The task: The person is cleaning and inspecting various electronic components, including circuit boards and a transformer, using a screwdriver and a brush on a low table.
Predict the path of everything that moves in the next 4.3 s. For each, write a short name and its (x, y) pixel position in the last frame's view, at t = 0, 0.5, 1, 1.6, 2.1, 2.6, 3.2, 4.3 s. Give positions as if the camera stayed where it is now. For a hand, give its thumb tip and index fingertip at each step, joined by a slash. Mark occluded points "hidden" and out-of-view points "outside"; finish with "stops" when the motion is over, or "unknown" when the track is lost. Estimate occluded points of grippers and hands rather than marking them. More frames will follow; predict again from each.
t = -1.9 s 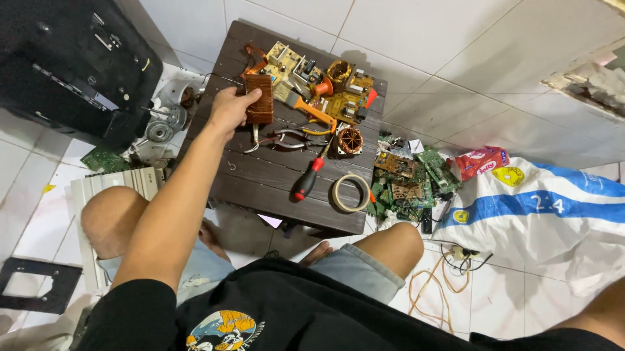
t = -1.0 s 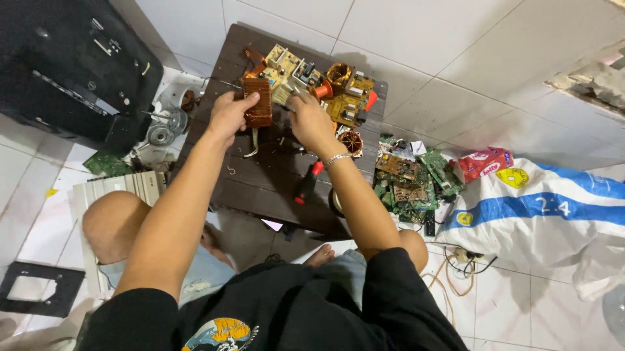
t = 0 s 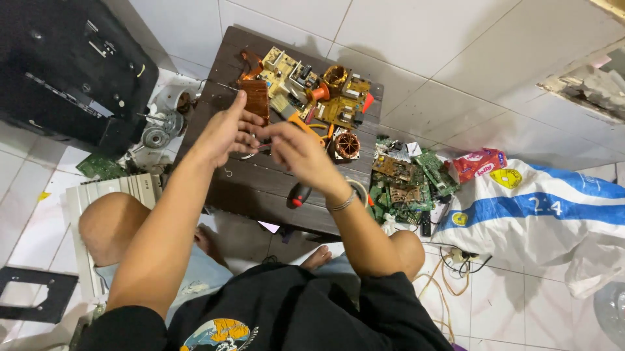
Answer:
copper-wound toroidal transformer: (254, 100) (253, 102) (251, 101) (253, 103) (254, 105) (253, 104) (249, 106) (238, 106)
left hand: (241, 89)/(254, 113) (220, 97)/(224, 95) (232, 102)/(234, 99) (234, 102)/(240, 101) (234, 106)/(242, 105) (232, 76)/(235, 103) (234, 81)/(237, 100) (231, 92)/(227, 102)
right hand: (278, 140)/(262, 136) (265, 117)/(277, 105) (269, 109)/(274, 97) (270, 105)/(267, 99) (263, 106)/(261, 100) (260, 107)/(256, 100) (259, 113)/(256, 111) (332, 77)/(315, 91)

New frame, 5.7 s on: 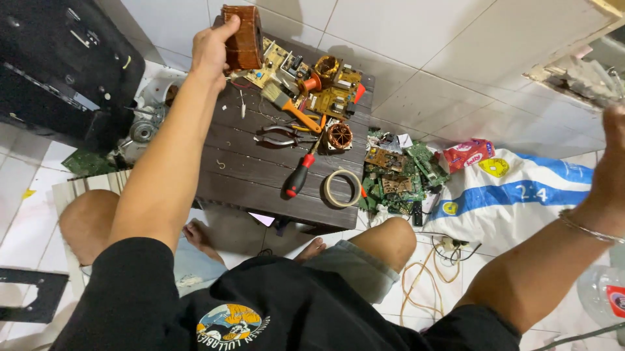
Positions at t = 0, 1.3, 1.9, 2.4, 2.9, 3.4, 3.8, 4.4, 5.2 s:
copper-wound toroidal transformer: (242, 38) (231, 68) (232, 69) (229, 71) (233, 74) (237, 68) (240, 71) (234, 73) (238, 80)
left hand: (233, 20)/(237, 33) (223, 52)/(225, 65) (232, 57)/(226, 64) (227, 66)/(224, 71) (238, 72)/(229, 72) (233, 68)/(233, 84) (226, 80)/(228, 83) (219, 70)/(219, 69) (219, 87)/(218, 84)
right hand: (613, 110)/(598, 115) (570, 221)/(592, 189) (259, 86)/(267, 63) (257, 86)/(258, 76) (259, 95)/(251, 93) (240, 100)/(229, 91) (259, 93)/(258, 86) (242, 85)/(247, 71) (251, 84)/(246, 73)

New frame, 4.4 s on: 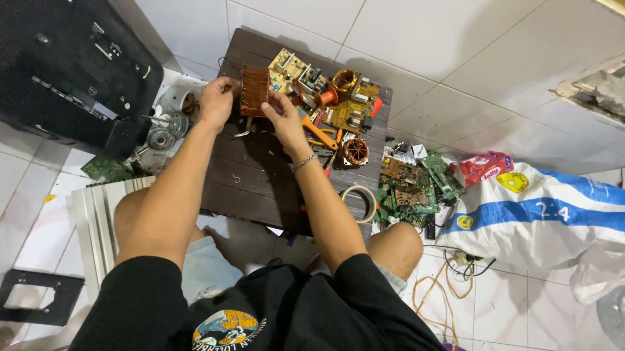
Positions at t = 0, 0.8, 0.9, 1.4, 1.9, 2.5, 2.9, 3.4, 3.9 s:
copper-wound toroidal transformer: (255, 92) (257, 97) (257, 97) (258, 100) (258, 97) (257, 96) (265, 104) (262, 105) (269, 123)
left hand: (239, 86)/(240, 85) (239, 103)/(238, 99) (233, 108)/(234, 102) (236, 100)/(234, 99) (235, 94)/(232, 86) (259, 92)/(242, 88) (264, 107)/(248, 99) (261, 121)/(245, 104) (292, 98)/(282, 88)
right hand: (261, 103)/(267, 90) (270, 102)/(266, 90) (271, 103)/(266, 90) (268, 105)/(260, 94) (272, 108)/(258, 91) (276, 105)/(274, 88) (300, 98)/(300, 93) (346, 83)/(362, 53) (308, 101)/(324, 60)

